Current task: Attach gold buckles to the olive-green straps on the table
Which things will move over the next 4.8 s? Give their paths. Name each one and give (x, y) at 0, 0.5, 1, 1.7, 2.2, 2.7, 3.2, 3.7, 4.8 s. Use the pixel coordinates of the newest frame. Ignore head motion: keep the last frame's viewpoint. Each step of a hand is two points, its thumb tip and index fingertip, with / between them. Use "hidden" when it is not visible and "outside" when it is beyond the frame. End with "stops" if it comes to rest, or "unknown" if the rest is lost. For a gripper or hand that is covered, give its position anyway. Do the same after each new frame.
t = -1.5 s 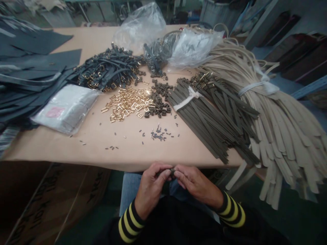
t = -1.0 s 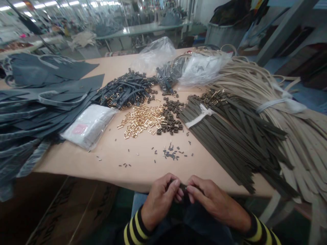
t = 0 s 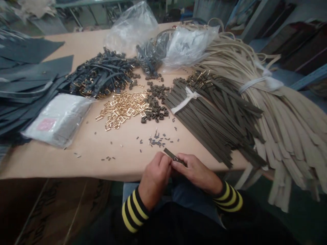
olive-green strap: (175, 157) (183, 169) (185, 172) (184, 190) (185, 196) (181, 192) (187, 189) (179, 186) (180, 190)
gold buckle: (151, 139) (176, 170) (176, 180) (175, 186) (179, 193) (183, 190) (178, 186) (176, 186) (178, 191)
olive keeper loop: (181, 162) (189, 175) (192, 178) hidden hidden hidden hidden hidden hidden
left hand: (166, 160)/(169, 164) (174, 186)/(185, 175) (174, 177)/(174, 178) (174, 182)/(172, 192) (179, 188)/(183, 197) (182, 190)/(184, 194) (179, 188)/(177, 191) (171, 181)/(170, 185) (175, 185)/(175, 189)
right hand: (172, 163)/(176, 169) (179, 177)/(182, 182) (181, 179)/(185, 190) (187, 192)/(189, 197) (188, 198)/(187, 200) (182, 192)/(184, 197) (180, 192)/(179, 194) (179, 188)/(177, 193) (179, 194)/(174, 193)

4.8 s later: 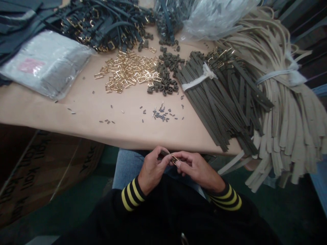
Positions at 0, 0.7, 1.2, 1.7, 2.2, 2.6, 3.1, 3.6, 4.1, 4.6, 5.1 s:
olive-green strap: (175, 161) (177, 160) (174, 174) (172, 168) (174, 166) (176, 165) (180, 164) (180, 166) (179, 169) (177, 171) (171, 159)
gold buckle: (174, 161) (180, 161) (174, 170) (171, 166) (171, 164) (172, 163) (170, 162) (171, 166) (169, 169) (168, 171) (161, 156)
left hand: (172, 156)/(171, 159) (171, 162)/(181, 158) (173, 173)/(174, 175) (172, 165)/(168, 165) (171, 164)/(167, 168) (169, 164)/(168, 165) (169, 164)/(169, 170) (173, 167)/(170, 163) (171, 170)/(164, 166) (171, 169)/(160, 164) (169, 157)/(164, 161)
right hand: (175, 163)/(169, 162) (176, 159)/(177, 163) (172, 169)/(174, 170) (171, 166)/(171, 168) (173, 165)/(172, 168) (174, 164)/(171, 167) (174, 166)/(168, 167) (174, 169)/(171, 170) (174, 174)/(174, 173) (179, 174)/(181, 174) (178, 163)/(175, 164)

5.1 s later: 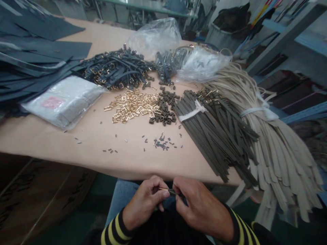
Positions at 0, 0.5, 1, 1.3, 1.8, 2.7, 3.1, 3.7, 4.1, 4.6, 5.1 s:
olive-green strap: (174, 193) (176, 149) (173, 152) (182, 152) (183, 154) (185, 154) (187, 155) (191, 159) (192, 160) (194, 158) (186, 152)
gold buckle: (163, 190) hidden hidden hidden hidden hidden hidden hidden (162, 177) stops
olive keeper loop: hidden (168, 156) (169, 157) (171, 160) hidden hidden hidden hidden hidden hidden (177, 158)
olive keeper loop: hidden (162, 119) (167, 128) (169, 166) (169, 169) (166, 173) (166, 174) (170, 178) (169, 176) stops
left hand: (172, 191)/(167, 196) (159, 164)/(156, 171) (160, 165)/(156, 171) (163, 170)/(160, 177) (164, 173)/(162, 180) (166, 175)/(163, 181) (166, 173)/(163, 180) (167, 177)/(164, 182) (166, 176)/(164, 182) (167, 177)/(165, 181) (171, 183)/(169, 176)
right hand: (182, 197)/(178, 199) (164, 122)/(163, 121) (168, 132)/(164, 130) (172, 169)/(168, 165) (171, 173)/(168, 169) (170, 173)/(168, 172) (169, 176)/(165, 175) (173, 175)/(167, 176) (174, 177)/(167, 172) (172, 178)/(173, 178) (168, 176)/(173, 178)

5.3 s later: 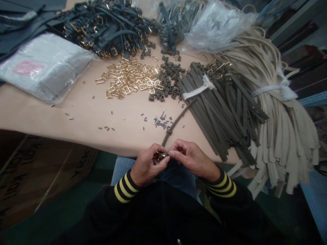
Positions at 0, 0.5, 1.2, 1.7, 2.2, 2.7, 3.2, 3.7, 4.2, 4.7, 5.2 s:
olive-green strap: (176, 122) (190, 127) (174, 146) (179, 165) (180, 172) (191, 149) (236, 95) hidden hidden hidden hidden
gold buckle: (159, 157) (158, 160) (151, 153) (157, 166) (160, 171) (174, 148) (230, 76) hidden hidden hidden hidden
olive keeper loop: (166, 154) (163, 158) hidden hidden (172, 171) (182, 148) hidden hidden hidden hidden hidden
olive-green strap: hidden hidden hidden hidden hidden hidden hidden (237, 156) (166, 163) (166, 176) (197, 173)
left hand: (168, 159)/(165, 155) (167, 160)/(164, 156) (161, 151)/(160, 154) (166, 164)/(165, 167) (168, 169)/(166, 176) (177, 146)/(176, 145) (168, 128)/(168, 128) (170, 130)/(171, 132) (165, 157)/(158, 164) (143, 156)/(138, 162) (141, 156)/(136, 162)
right hand: (169, 152)/(173, 156) (169, 156)/(172, 157) (169, 152)/(167, 145) (178, 170)/(188, 174) (175, 174)/(178, 182) (191, 148)/(197, 158) (226, 81)/(229, 83) (211, 128)/(214, 132) (170, 171)/(170, 168) (190, 198)/(188, 195) (261, 189)/(246, 187)

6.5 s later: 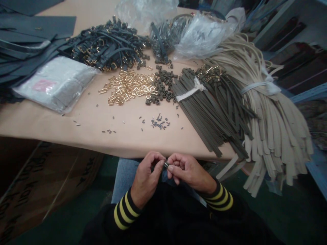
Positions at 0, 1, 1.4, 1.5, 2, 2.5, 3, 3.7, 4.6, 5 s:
olive-green strap: (167, 165) (165, 161) (171, 163) (171, 164) (163, 159) (167, 130) (169, 130) (169, 148) (169, 128) (171, 126)
olive keeper loop: hidden hidden hidden hidden hidden (147, 99) (157, 122) (167, 148) (173, 131) (175, 130)
left hand: (164, 161)/(165, 162) (161, 156)/(161, 160) (155, 155)/(154, 165) (156, 155)/(155, 165) (161, 156)/(161, 165) (146, 103)/(150, 104) (159, 120)/(159, 121) (166, 147)/(170, 146) (142, 91)/(143, 93) (140, 87)/(140, 93)
right hand: (167, 169)/(170, 169) (169, 164)/(170, 166) (184, 167)/(183, 171) (183, 169)/(183, 173) (163, 158)/(167, 163) (168, 130)/(169, 137) (172, 132)/(172, 138) (171, 148)/(171, 155) (173, 129)/(172, 138) (174, 129)/(174, 136)

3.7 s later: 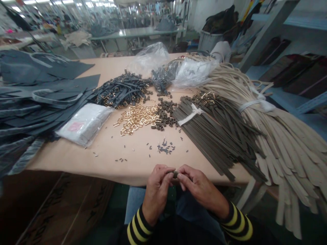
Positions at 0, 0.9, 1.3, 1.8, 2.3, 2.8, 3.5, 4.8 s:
olive-green strap: (176, 175) (175, 153) (176, 151) (184, 166) (184, 174) (186, 177) (188, 177) (188, 182)
olive keeper loop: (174, 174) (178, 156) (180, 155) (190, 174) (191, 182) (193, 184) (195, 185) (195, 190)
gold buckle: hidden (144, 118) (145, 120) (176, 172) (180, 188) (178, 185) (179, 187) (182, 193)
left hand: (173, 174)/(177, 173) (149, 122)/(150, 122) (146, 119)/(147, 123) (178, 168)/(177, 176) (182, 182)/(179, 188) (179, 181)/(176, 188) (181, 185)/(175, 190) (186, 192)/(182, 198)
right hand: (178, 174)/(179, 182) (178, 155)/(179, 163) (179, 154)/(181, 161) (178, 176)/(180, 177) (180, 183)/(184, 187) (181, 186)/(184, 192) (183, 186)/(182, 190) (185, 195)/(187, 198)

